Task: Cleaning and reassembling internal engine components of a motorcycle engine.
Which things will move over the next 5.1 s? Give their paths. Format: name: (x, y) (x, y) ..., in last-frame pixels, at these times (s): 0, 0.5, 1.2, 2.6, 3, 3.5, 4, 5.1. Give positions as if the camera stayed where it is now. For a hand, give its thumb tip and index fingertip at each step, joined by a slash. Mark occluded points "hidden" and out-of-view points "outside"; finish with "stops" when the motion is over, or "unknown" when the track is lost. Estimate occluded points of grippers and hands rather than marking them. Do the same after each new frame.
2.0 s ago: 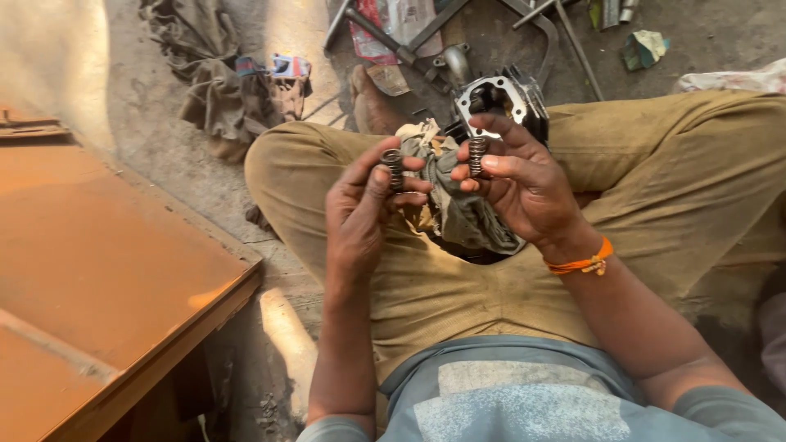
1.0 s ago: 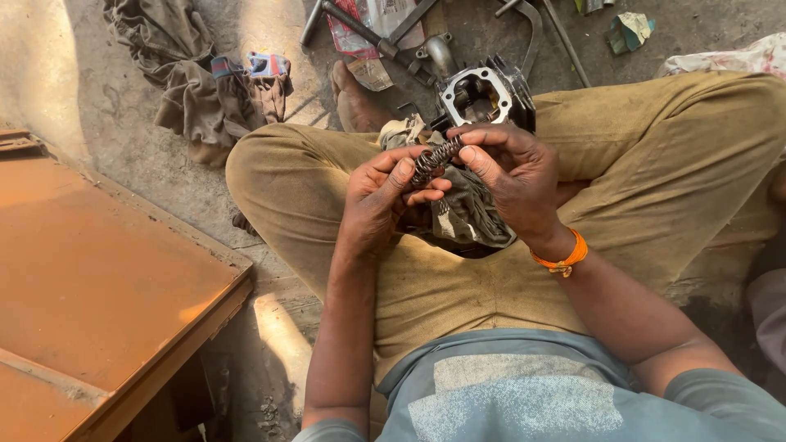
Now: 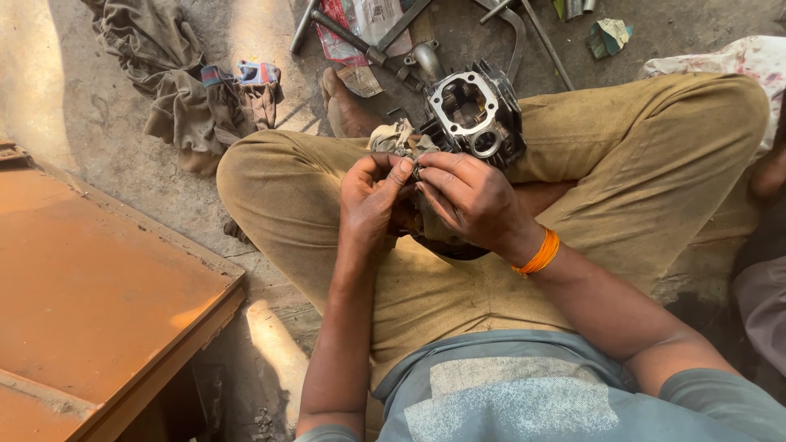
large coil valve spring: (415, 173) (409, 160) outside (451, 2) (456, 6) hidden hidden (425, 1)
C-shaped valve spring compressor: (387, 41) (387, 41) (387, 41) (387, 41) (387, 41) (389, 69) (398, 74) (381, 81)
left hand: (403, 162)/(406, 163) (406, 167)/(405, 149) outside (381, 9)/(356, 12) (370, 9)/(349, 11) (327, 39)/(331, 36) (320, 61)/(314, 59) (348, 55)/(332, 47)
right hand: (422, 187)/(421, 168) (419, 189)/(412, 168) (430, 3)/outside (444, 14)/outside (447, 30)/outside outside outside outside

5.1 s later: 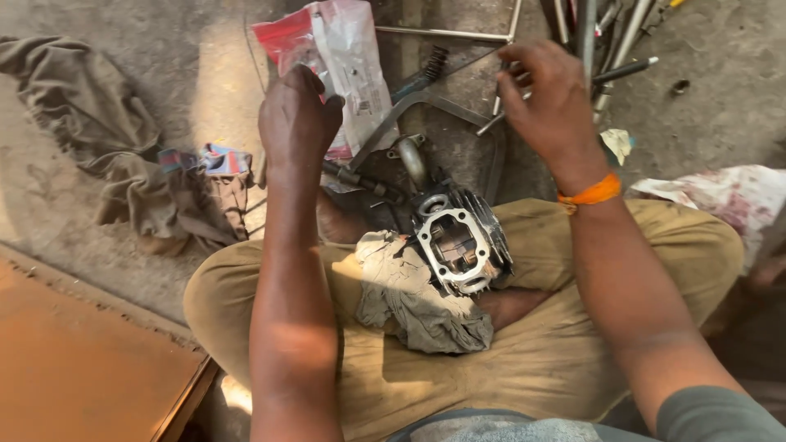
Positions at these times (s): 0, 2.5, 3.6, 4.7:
C-shaped valve spring compressor: (372, 141) (396, 121) (373, 83) (443, 134)
left hand: (332, 98)/(313, 90) (358, 51)/(329, 57) (300, 73)/(285, 78) (402, 146)/(383, 151)
right hand: (502, 73)/(503, 58) (613, 98)/(630, 93) (586, 55)/(592, 56) (604, 67)/(606, 53)

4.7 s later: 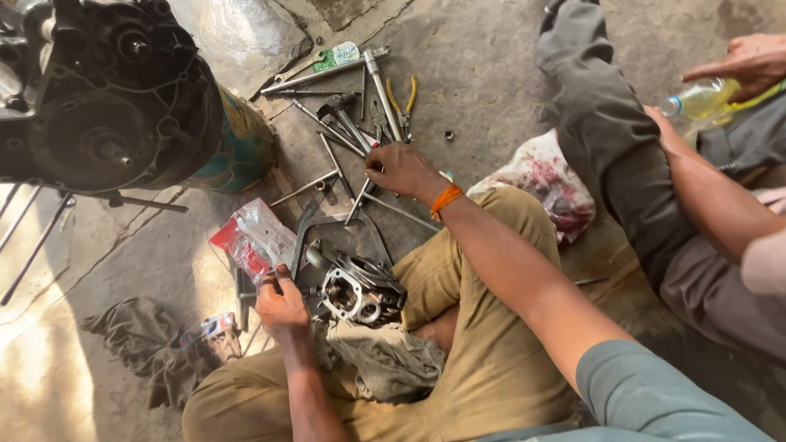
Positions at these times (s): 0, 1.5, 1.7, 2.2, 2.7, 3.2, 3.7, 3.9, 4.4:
grey-beige cleaning rag: (383, 360) (383, 360) (393, 361) (370, 364) (393, 367) stops
C-shaped valve spring compressor: (298, 249) (272, 296) stops
left hand: (281, 267)/(285, 279) (333, 340)/(317, 354) (353, 372)/(348, 373) (357, 372)/(352, 359) (365, 368)/(363, 351) (350, 368)/(363, 358) (350, 360)/(372, 382) (342, 370)/(338, 374) (356, 369)/(358, 360)
right hand: (368, 173)/(372, 168) (386, 174)/(389, 175) (366, 317)/(365, 311) (361, 391)/(341, 376) (364, 365)/(355, 354) (372, 376)/(359, 359) (370, 378)/(363, 365) (371, 366)/(364, 351) (367, 363)/(359, 347)

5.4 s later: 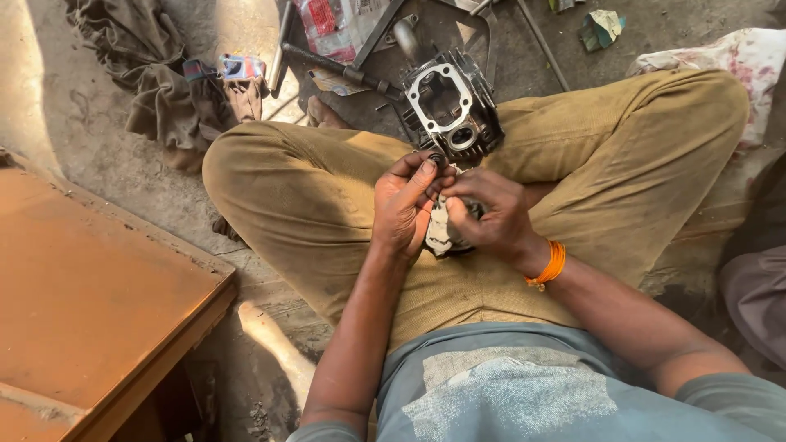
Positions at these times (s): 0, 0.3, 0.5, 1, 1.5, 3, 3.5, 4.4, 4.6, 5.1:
grey-beige cleaning rag: (448, 222) (455, 210) (460, 205) (443, 210) (460, 203) (472, 204) (469, 209) (464, 214) stops
small round metal spring retainer: (435, 158) (439, 163) (440, 165) (440, 164) (442, 165) (446, 165) (454, 171) (457, 176) stops
left hand: (428, 164)/(432, 149) (428, 164)/(433, 150) (434, 169)/(431, 155) (431, 169)/(413, 162) (433, 169)/(416, 163) (438, 172)/(439, 155) (445, 174)/(450, 158) (447, 175)/(447, 168) (451, 178)/(454, 171) (459, 181)/(462, 173)
right hand: (449, 201)/(448, 193) (463, 181)/(462, 172) (471, 168)/(476, 153) (447, 191)/(446, 180) (477, 165)/(478, 159) (510, 181)/(502, 169) (478, 175)/(478, 162) (469, 180)/(464, 167) stops

